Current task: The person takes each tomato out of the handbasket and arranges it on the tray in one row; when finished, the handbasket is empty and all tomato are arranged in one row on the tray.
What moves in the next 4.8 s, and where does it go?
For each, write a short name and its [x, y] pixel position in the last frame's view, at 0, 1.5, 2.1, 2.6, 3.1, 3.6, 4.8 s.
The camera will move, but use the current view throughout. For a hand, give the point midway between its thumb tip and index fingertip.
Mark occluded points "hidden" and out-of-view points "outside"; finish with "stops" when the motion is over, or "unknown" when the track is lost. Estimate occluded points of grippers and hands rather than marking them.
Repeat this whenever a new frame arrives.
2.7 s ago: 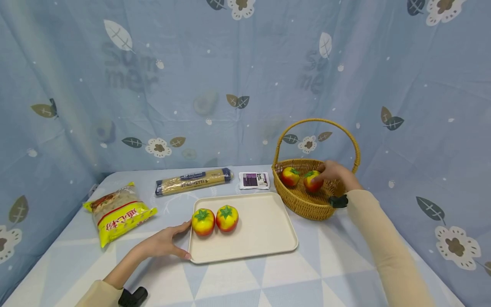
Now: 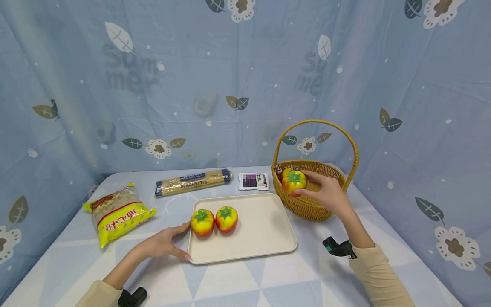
red-yellow tomato: [294, 183] [262, 197] [254, 205] [252, 215] stops
right hand: [297, 182] [263, 195] [255, 203] [253, 211] [251, 213] stops

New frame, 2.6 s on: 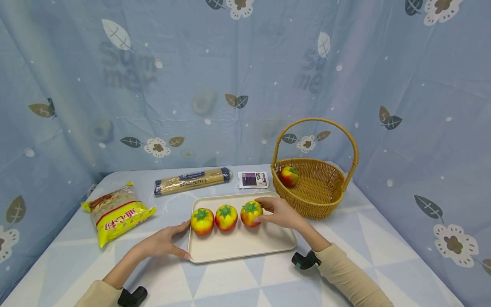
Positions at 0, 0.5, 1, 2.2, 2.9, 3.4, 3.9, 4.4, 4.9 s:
right hand: [253, 210] [251, 212] [250, 212] [250, 212] [248, 212] [254, 205] [264, 194] [271, 183] [274, 176]

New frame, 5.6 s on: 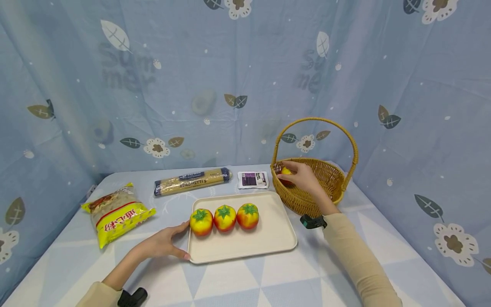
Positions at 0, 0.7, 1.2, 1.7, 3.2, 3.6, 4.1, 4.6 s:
right hand: [279, 169] [288, 164] [290, 165] [292, 167] [288, 172] stops

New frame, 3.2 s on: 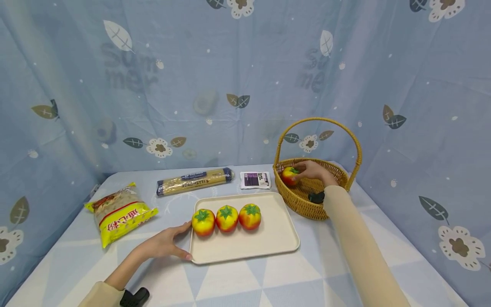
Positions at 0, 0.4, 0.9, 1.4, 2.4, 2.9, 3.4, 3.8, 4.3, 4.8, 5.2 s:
red-yellow tomato: [291, 177] [291, 176] [290, 176] [292, 175] [298, 172] [298, 174] [296, 178] [288, 190] [281, 201] [278, 208] [275, 212]
right hand: [290, 173] [291, 172] [291, 173] [291, 172] [296, 170] [297, 174] [295, 178] [287, 189] [281, 201] [276, 208] [273, 211]

